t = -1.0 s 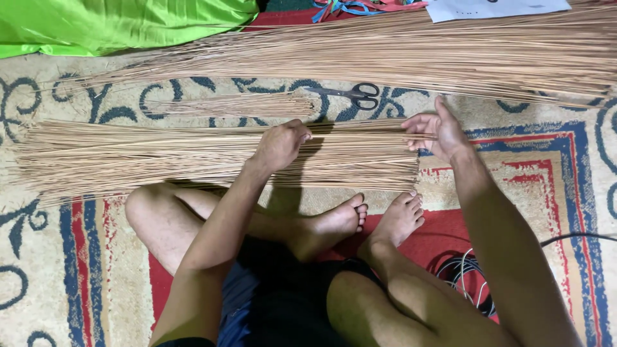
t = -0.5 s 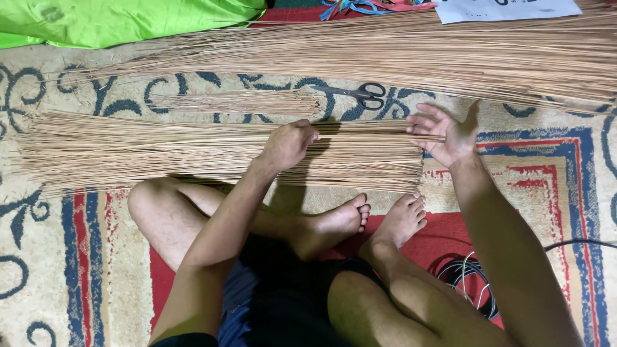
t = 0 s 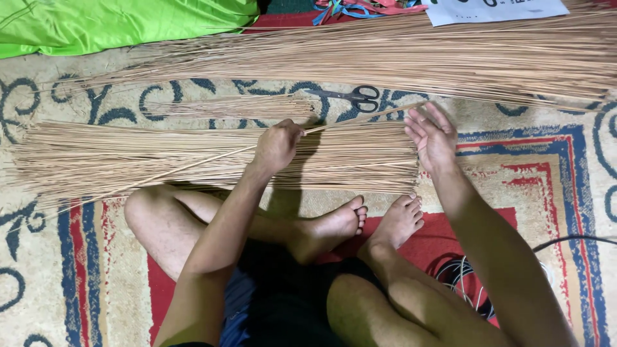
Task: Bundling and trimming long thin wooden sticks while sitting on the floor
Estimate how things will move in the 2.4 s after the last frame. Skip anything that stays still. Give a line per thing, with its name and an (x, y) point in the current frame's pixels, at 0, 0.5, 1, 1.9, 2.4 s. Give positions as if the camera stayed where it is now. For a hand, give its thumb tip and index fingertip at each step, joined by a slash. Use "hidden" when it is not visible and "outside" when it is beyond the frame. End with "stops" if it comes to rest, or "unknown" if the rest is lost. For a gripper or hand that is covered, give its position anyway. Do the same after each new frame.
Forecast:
small bunch of long thin sticks: (241, 150) (242, 152) (241, 127) (234, 117) (248, 124)
left hand: (300, 136)/(302, 137) (304, 137)/(303, 142) (313, 125)/(314, 134) (313, 123)/(311, 127) (329, 142)/(329, 145)
right hand: (420, 116)/(430, 101) (415, 112)/(433, 96) (436, 121)/(437, 122) (428, 126)/(434, 124) (375, 126)/(375, 116)

